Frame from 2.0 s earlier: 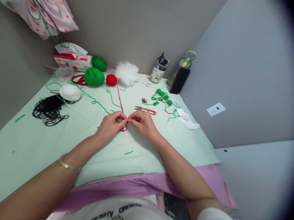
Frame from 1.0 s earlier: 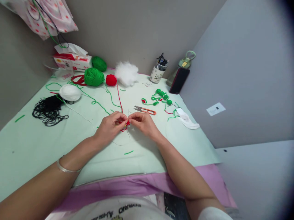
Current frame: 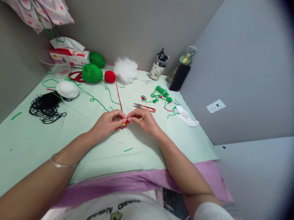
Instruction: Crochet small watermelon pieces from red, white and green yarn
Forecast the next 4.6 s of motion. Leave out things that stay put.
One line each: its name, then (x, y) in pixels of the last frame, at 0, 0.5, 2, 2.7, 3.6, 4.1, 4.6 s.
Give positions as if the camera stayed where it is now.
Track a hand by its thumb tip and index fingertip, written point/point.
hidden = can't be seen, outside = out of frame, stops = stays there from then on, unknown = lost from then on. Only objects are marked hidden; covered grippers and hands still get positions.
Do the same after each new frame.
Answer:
small red crochet piece: (127, 122) (125, 117) (126, 108) (126, 100) (123, 99) (123, 98) (122, 101)
left hand: (128, 120)/(126, 121) (126, 116)/(124, 120) (128, 109)/(128, 104) (127, 101)/(124, 101) (124, 96)/(126, 101) (123, 99)/(121, 101) (120, 101)/(121, 103)
right hand: (128, 118)/(127, 120) (127, 119)/(125, 119) (126, 107)/(126, 110) (126, 97)/(127, 99) (125, 100)/(122, 101) (126, 103)/(121, 104) (124, 102)/(122, 104)

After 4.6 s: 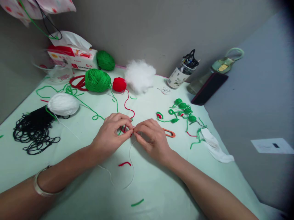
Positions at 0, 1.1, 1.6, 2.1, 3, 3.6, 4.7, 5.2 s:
small red crochet piece: (133, 130) (134, 135) (134, 137) (134, 138) (134, 134) stops
left hand: (131, 129)/(132, 132) (130, 132)/(133, 137) (134, 132)/(134, 138) (131, 133)/(133, 138) (133, 135)/(131, 138) (132, 135)/(132, 138) (129, 132)/(132, 134) (130, 131)/(129, 135)
right hand: (135, 132)/(133, 135) (136, 134)/(133, 136) (136, 135)/(133, 138) (136, 138)/(131, 140) (135, 136)/(134, 139) stops

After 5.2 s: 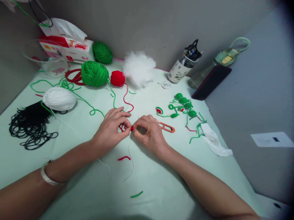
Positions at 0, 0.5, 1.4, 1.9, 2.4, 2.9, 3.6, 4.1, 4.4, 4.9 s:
right hand: (135, 129)/(134, 133) (133, 130)/(134, 130) (135, 127)/(133, 130) (135, 126)/(134, 130) (135, 127)/(134, 131) (141, 127)/(138, 130) (138, 125)/(135, 129) (135, 126)/(134, 130) (138, 124)/(137, 129) (134, 128)/(135, 132)

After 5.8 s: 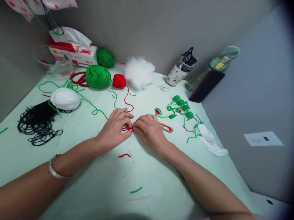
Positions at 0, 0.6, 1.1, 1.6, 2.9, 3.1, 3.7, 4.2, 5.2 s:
small red crochet piece: (132, 129) (130, 133) (132, 153) outside hidden outside outside outside (155, 212)
yellow-handled crochet hook: hidden (113, 145) (119, 159) outside hidden hidden hidden outside outside
left hand: (130, 128)/(130, 131) (112, 143)/(107, 143) (116, 162)/(116, 164) outside/(145, 210) unknown
right hand: (133, 126)/(132, 129) (135, 130)/(129, 131) (146, 136)/(136, 131) outside/(160, 215) unknown

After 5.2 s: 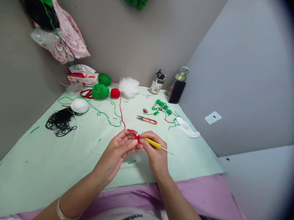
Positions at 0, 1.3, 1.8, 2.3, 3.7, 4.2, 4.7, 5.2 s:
small red crochet piece: (137, 139) (193, 105) (209, 7) (173, 104) (138, 144) (136, 147) (139, 152) (141, 149)
yellow-handled crochet hook: (153, 143) hidden (204, 6) (186, 105) (143, 130) (140, 134) (143, 138) (150, 137)
left hand: (139, 139)/(137, 135) (150, 142)/(153, 152) (175, 143)/(192, 160) (134, 128)/(132, 127) (118, 133)/(116, 136) (119, 128)/(119, 123) (126, 124)/(131, 146) (129, 128)/(130, 130)
right hand: (139, 138)/(139, 137) (190, 97)/(186, 101) (208, 7)/outside (177, 100)/(176, 97) (133, 137)/(129, 129) (130, 141)/(131, 142) (133, 144)/(133, 145) (138, 142)/(137, 141)

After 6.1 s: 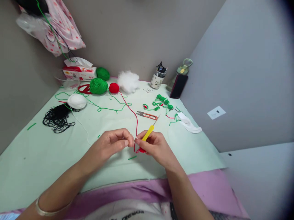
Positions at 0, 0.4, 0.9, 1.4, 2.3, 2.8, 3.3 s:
small red crochet piece: (142, 150) (139, 151) (139, 142) (143, 144) (138, 144) (138, 146) (140, 144)
yellow-handled crochet hook: (147, 134) (148, 136) (156, 148) (157, 170) (165, 140) (157, 155) (164, 139)
left hand: (131, 139)/(131, 148) (129, 128)/(132, 128) (142, 139)/(141, 126) (143, 141)/(144, 129) (140, 139)/(141, 128) (139, 136)/(143, 130) (143, 144)/(141, 128)
right hand: (134, 140)/(136, 143) (134, 142)/(134, 143) (143, 140)/(137, 137) (142, 150)/(139, 147) (151, 137)/(146, 136) (145, 142)/(138, 138) (148, 137)/(144, 135)

